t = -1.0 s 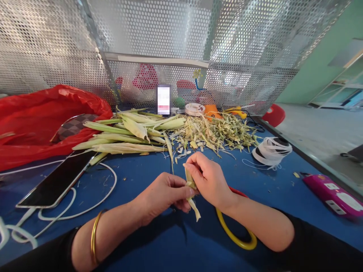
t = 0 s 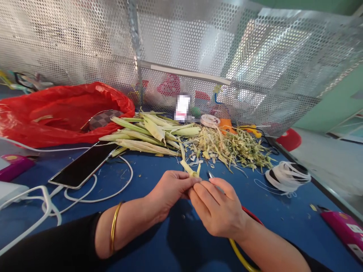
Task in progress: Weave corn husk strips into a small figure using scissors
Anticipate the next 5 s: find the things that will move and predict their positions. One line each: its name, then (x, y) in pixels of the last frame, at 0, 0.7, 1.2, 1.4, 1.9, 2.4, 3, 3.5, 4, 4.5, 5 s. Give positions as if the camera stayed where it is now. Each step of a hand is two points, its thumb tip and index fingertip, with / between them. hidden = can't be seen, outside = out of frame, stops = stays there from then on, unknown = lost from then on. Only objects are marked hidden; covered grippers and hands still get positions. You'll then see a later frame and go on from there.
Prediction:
woven corn husk strip figure: (193, 176) (193, 176) (194, 179) (193, 177) (190, 173) (193, 177) (201, 190) (203, 188) (202, 193) (204, 195) (199, 182)
left hand: (207, 179)/(201, 188) (203, 174)/(197, 182) (204, 176)/(198, 179) (204, 175)/(199, 178) (201, 171)/(197, 172) (199, 174)/(198, 176) (210, 188)/(206, 191) (210, 192)/(206, 191) (209, 194)/(205, 202) (211, 193)/(207, 206) (205, 172)/(201, 186)
right hand: (197, 196)/(190, 190) (196, 194)/(188, 185) (195, 200)/(187, 204) (195, 200)/(187, 202) (196, 193)/(197, 185) (206, 178)/(212, 188) (203, 173)/(206, 182) (208, 168)/(210, 179) (202, 178)/(202, 183) (206, 175)/(209, 181) (215, 161)/(210, 166)

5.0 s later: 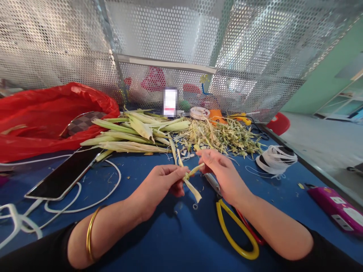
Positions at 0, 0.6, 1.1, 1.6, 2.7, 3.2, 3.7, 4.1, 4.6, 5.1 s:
woven corn husk strip figure: (187, 178) (191, 183) (184, 166) (187, 173) (185, 173) (182, 176) (184, 174) (184, 173) (182, 177) (182, 174)
left hand: (191, 167)/(189, 182) (197, 181)/(193, 191) (189, 170)/(190, 173) (191, 179)/(188, 170) (193, 176)/(188, 185) (187, 166)/(183, 184) (193, 175)/(187, 180) (189, 168)/(189, 172) (191, 175)/(189, 175) (186, 171)/(187, 172)
right hand: (201, 154)/(197, 160) (196, 162)/(198, 170) (191, 187)/(180, 179) (187, 199)/(182, 200) (195, 180)/(201, 194) (195, 178)/(202, 192) (196, 185)/(198, 199) (185, 191)/(191, 197) (190, 176)/(191, 184) (192, 171)/(192, 181)

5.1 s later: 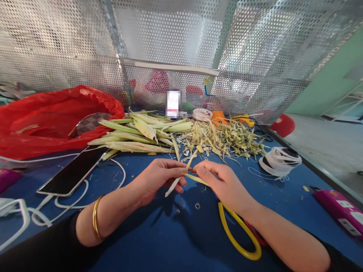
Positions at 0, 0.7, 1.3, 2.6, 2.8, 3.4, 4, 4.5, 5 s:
woven corn husk strip figure: (185, 173) (192, 191) (186, 172) (185, 173) (185, 173) (193, 178) (193, 173) (188, 167) (187, 169)
left hand: (189, 170)/(190, 171) (199, 192)/(199, 198) (191, 172)/(191, 171) (192, 173)/(191, 172) (192, 173)/(191, 172) (195, 177)/(198, 173) (195, 176)/(194, 174) (187, 165)/(192, 168) (188, 173)/(190, 167)
right hand: (195, 170)/(195, 180) (196, 171)/(201, 181) (189, 190)/(181, 188) (194, 179)/(195, 189) (194, 175)/(194, 184) (194, 170)/(203, 179) (197, 166)/(200, 174) (194, 174)/(194, 180) (195, 176)/(202, 186)

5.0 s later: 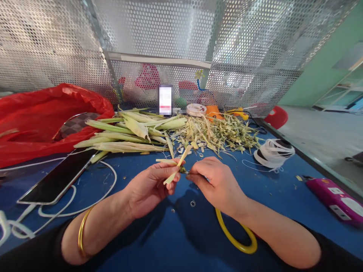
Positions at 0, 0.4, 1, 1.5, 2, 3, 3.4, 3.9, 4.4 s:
woven corn husk strip figure: (180, 168) (178, 169) (180, 176) (178, 170) (182, 178) (183, 175) (180, 173) (186, 168) (180, 172)
left hand: (181, 172)/(182, 166) (174, 171)/(176, 167) (181, 179)/(184, 174) (178, 171)/(180, 168) (186, 181)/(187, 181) (185, 175)/(187, 175) (181, 176)/(182, 172) (183, 169)/(188, 169) (185, 172)/(184, 171)
right hand: (188, 175)/(196, 185) (192, 171)/(197, 181) (187, 177)/(187, 182) (186, 178)/(186, 165) (181, 182)/(189, 190) (191, 176)/(191, 183) (187, 175)/(188, 177) (195, 169)/(188, 166) (188, 185)/(179, 186)

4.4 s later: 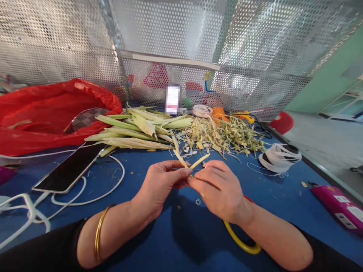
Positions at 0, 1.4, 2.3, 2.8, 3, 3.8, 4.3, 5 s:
woven corn husk strip figure: (188, 169) (192, 164) (194, 162) (191, 163) (189, 166) (188, 168) (189, 173) (189, 168)
left hand: (193, 170)/(191, 168) (186, 154)/(188, 163) (186, 159)/(183, 166) (180, 152)/(182, 164) (191, 161)/(190, 162) (194, 165)/(191, 161) (195, 170)/(193, 172) (192, 160)/(194, 171)
right hand: (197, 182)/(187, 182) (208, 161)/(203, 163) (212, 159)/(209, 164) (205, 166)/(202, 166) (204, 169)/(200, 168) (195, 172)/(197, 177) (199, 173)/(199, 178) (197, 170)/(196, 173)

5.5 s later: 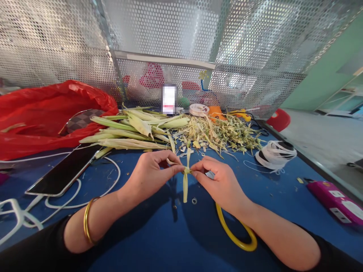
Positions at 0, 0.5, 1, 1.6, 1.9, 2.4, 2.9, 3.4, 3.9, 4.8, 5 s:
woven corn husk strip figure: (187, 171) (186, 169) (185, 171) (184, 170) (183, 169) (188, 164) (184, 170) (183, 171) (178, 167) (185, 164) (178, 167)
left hand: (186, 168)/(182, 170) (184, 163)/(177, 168) (181, 161)/(175, 168) (183, 162)/(175, 168) (182, 160)/(176, 166) (169, 149)/(172, 157) (188, 167)/(188, 173) (190, 171)/(186, 171) (184, 165)/(181, 166) (171, 170)/(188, 161) (165, 172)/(183, 164)
right hand: (194, 172)/(191, 176) (195, 169)/(191, 173) (196, 170)/(190, 174) (192, 174)/(190, 175) (190, 172)/(189, 173) (197, 164)/(196, 169) (190, 171)/(189, 177) (191, 173)/(190, 180) (191, 170)/(194, 179) (217, 145)/(216, 154) (206, 148)/(206, 155)

